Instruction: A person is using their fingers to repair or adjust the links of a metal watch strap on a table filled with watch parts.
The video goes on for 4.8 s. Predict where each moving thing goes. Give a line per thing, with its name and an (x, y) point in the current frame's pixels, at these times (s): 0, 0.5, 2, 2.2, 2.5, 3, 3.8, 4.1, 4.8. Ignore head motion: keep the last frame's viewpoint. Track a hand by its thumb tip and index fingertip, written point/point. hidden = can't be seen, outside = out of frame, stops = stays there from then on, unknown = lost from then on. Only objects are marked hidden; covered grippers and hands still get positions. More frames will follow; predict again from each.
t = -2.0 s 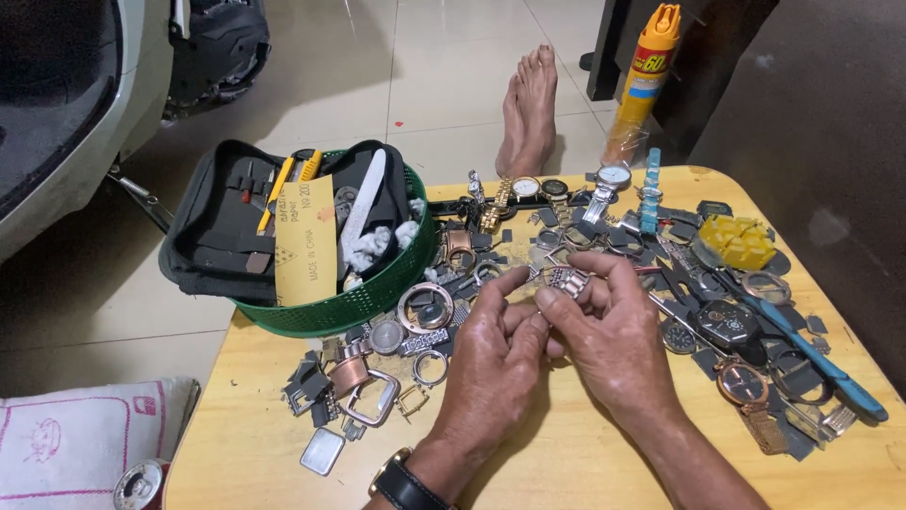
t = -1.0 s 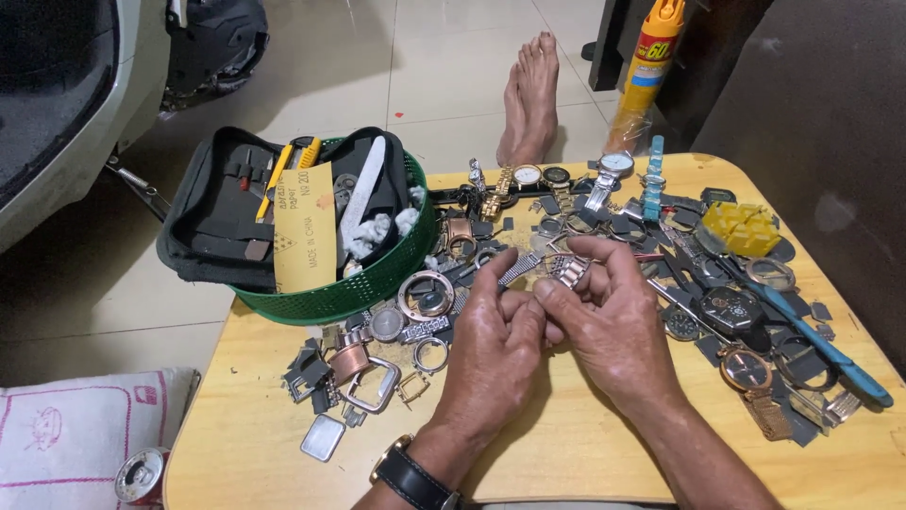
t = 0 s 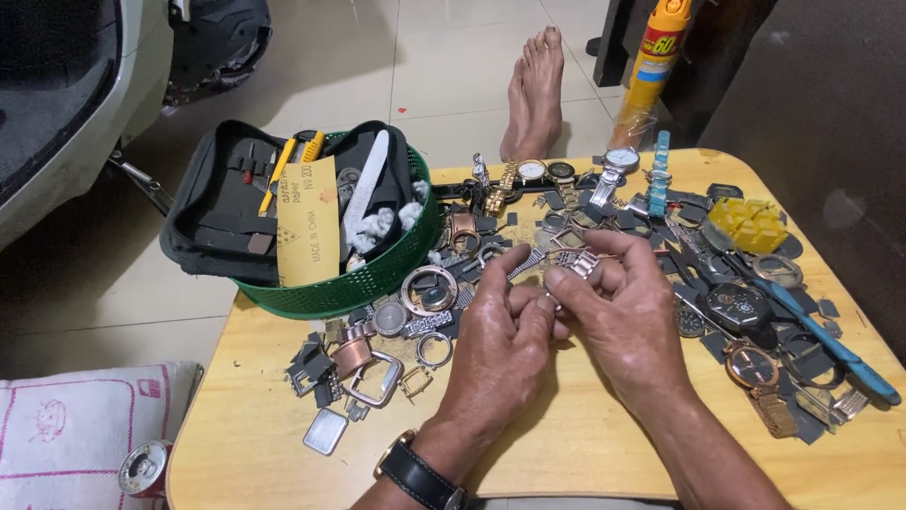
metal link watch strap: (572, 268) (573, 266) (567, 286) (567, 294) (575, 270) (581, 269) (566, 296) stops
right hand: (555, 280)/(590, 235) (554, 275)/(583, 240) (565, 275)/(589, 242) (579, 268)/(597, 240) (563, 275)/(589, 241) (568, 275)/(595, 240) (566, 269)/(581, 246) (571, 267)/(560, 246) (569, 268)/(572, 255)

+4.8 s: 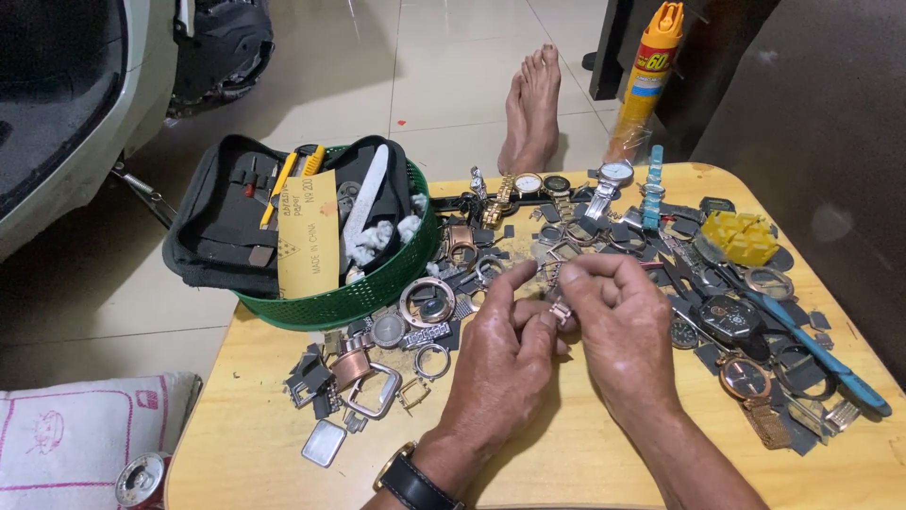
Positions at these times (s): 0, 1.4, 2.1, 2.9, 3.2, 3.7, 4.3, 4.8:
metal link watch strap: (561, 307) (543, 270) (551, 287) (537, 288) (534, 293) (542, 279) (544, 299) (537, 290)
left hand: (548, 321)/(535, 264) (534, 299)/(529, 258) (529, 308)/(543, 273) (527, 289)/(536, 322) (525, 299)/(553, 279) (525, 306)/(528, 264) (529, 312)/(521, 256) (522, 302)/(523, 268)
right hand: (566, 280)/(569, 267) (528, 272)/(548, 246) (556, 258)/(568, 246) (545, 274)/(547, 267) (527, 270)/(555, 255) (538, 276)/(559, 252) (548, 270)/(552, 256) (545, 277)/(553, 247)

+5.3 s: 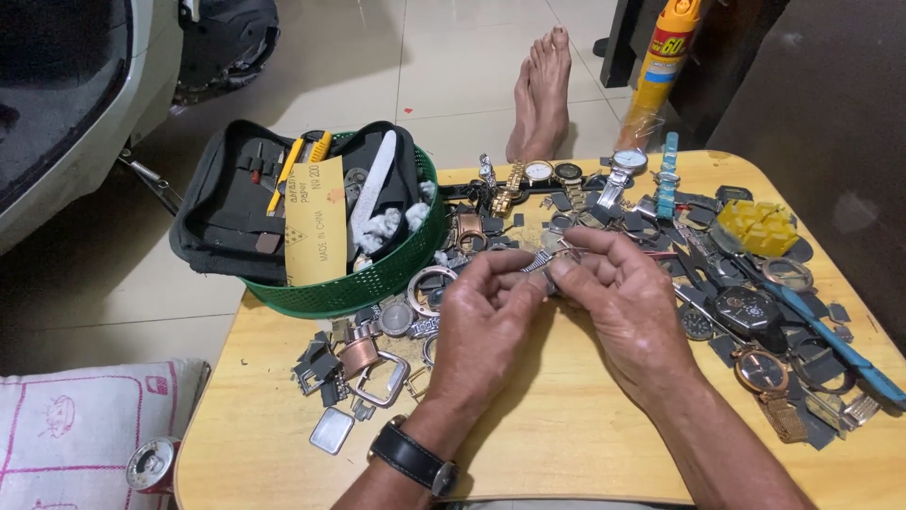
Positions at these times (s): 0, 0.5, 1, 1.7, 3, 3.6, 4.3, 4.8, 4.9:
metal link watch strap: (548, 275) (534, 273) (524, 271) (553, 277) (554, 268) (546, 280) (557, 266) (558, 267) (555, 283)
left hand: (540, 282)/(528, 260) (521, 274)/(505, 251) (497, 251)/(487, 235) (558, 311)/(528, 265) (547, 296)/(556, 279) (552, 303)/(556, 277) (545, 298)/(549, 280) (544, 298)/(552, 276) (551, 302)/(544, 273)
right hand: (550, 262)/(565, 234) (550, 264)/(550, 270) (555, 267)/(548, 268) (560, 258)/(572, 244) (557, 278)/(556, 246) (545, 268)/(558, 246) (554, 265)/(574, 239) (548, 267)/(570, 239) (567, 257)/(578, 240)

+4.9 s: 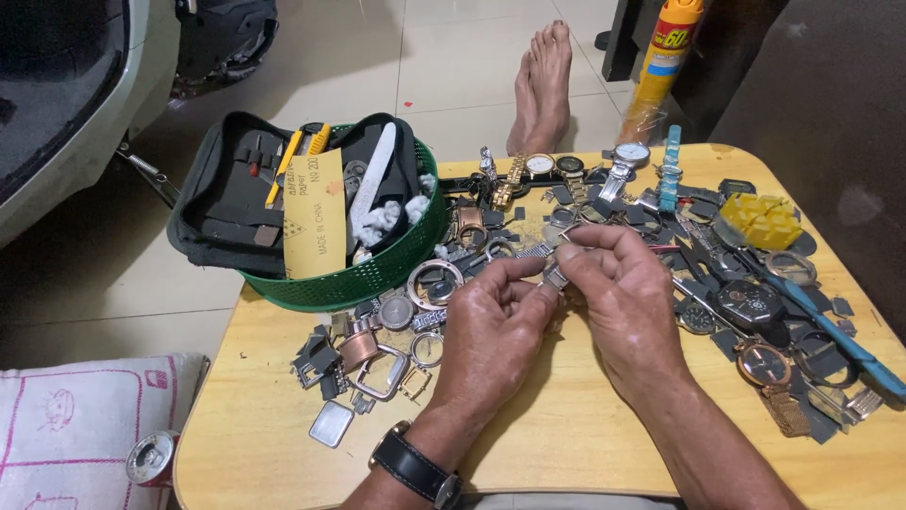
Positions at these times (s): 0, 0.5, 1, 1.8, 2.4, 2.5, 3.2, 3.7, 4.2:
metal link watch strap: (555, 276) (550, 276) (552, 279) (525, 276) (533, 276) (529, 278) (536, 273) (534, 281) (548, 265)
left hand: (551, 296)/(544, 266) (551, 288)/(544, 275) (545, 296)/(524, 248) (525, 290)/(512, 249) (524, 288)/(509, 254) (523, 288)/(509, 251) (531, 287)/(511, 251) (525, 288)/(508, 248) (535, 290)/(512, 245)
right hand: (567, 250)/(579, 233) (551, 256)/(573, 225) (544, 255)/(567, 228) (529, 270)/(537, 242) (544, 259)/(549, 247) (531, 267)/(526, 260) (535, 269)/(548, 238) (536, 270)/(535, 251) (536, 270)/(549, 246)

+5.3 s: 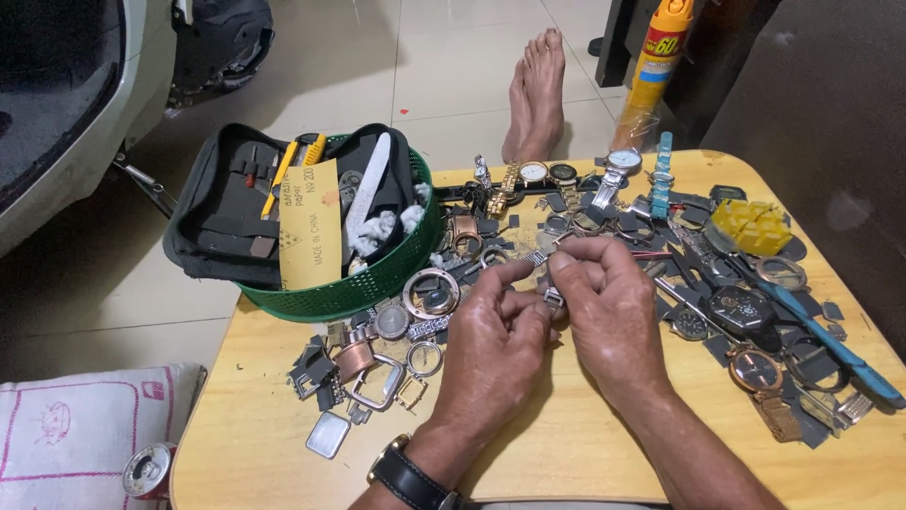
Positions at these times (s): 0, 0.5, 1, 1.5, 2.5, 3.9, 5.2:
metal link watch strap: (552, 290) (559, 268) (549, 284) (558, 271) (560, 271) (566, 293) (567, 272)
left hand: (541, 315)/(533, 266) (539, 312)/(526, 262) (532, 308)/(516, 258) (536, 311)/(519, 257) (536, 310)/(517, 255) (541, 323)/(528, 258) (541, 312)/(518, 250)
right hand: (557, 267)/(560, 250) (549, 284)/(560, 245) (554, 276)/(564, 247) (550, 283)/(569, 241) (548, 280)/(567, 240) (573, 256)/(575, 242) (544, 283)/(564, 248)

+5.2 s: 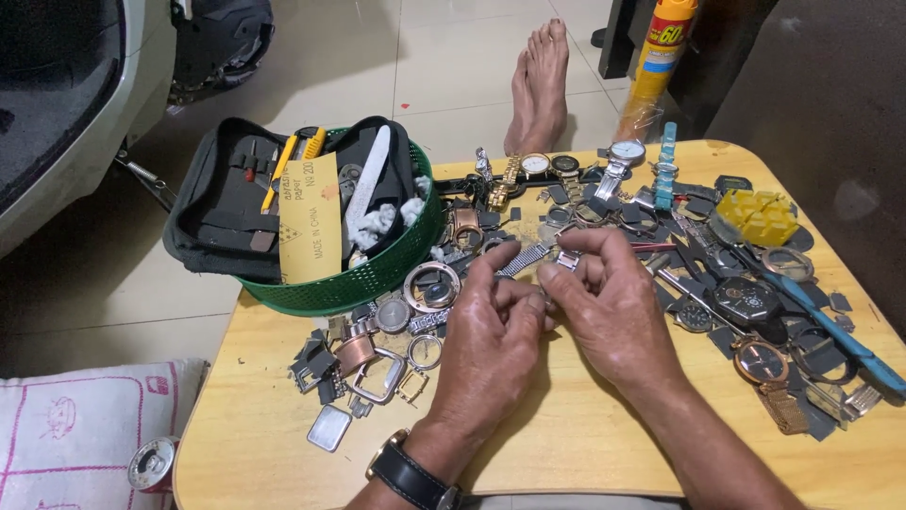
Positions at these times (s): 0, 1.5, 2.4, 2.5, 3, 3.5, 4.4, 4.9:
metal link watch strap: (565, 265) (557, 266) (555, 272) (550, 288) (559, 273) (574, 280) (557, 291) (556, 283)
left hand: (538, 306)/(515, 243) (530, 299)/(501, 242) (543, 306)/(522, 245) (539, 304)/(514, 244) (539, 312)/(526, 254) (568, 307)/(558, 289) (561, 313)/(560, 317) (563, 306)/(554, 313)
right hand: (542, 276)/(562, 240) (540, 290)/(556, 238) (540, 275)/(558, 248) (549, 275)/(565, 240) (551, 277)/(578, 232) (582, 254)/(586, 235) (569, 267)/(576, 241) (565, 278)/(573, 239)

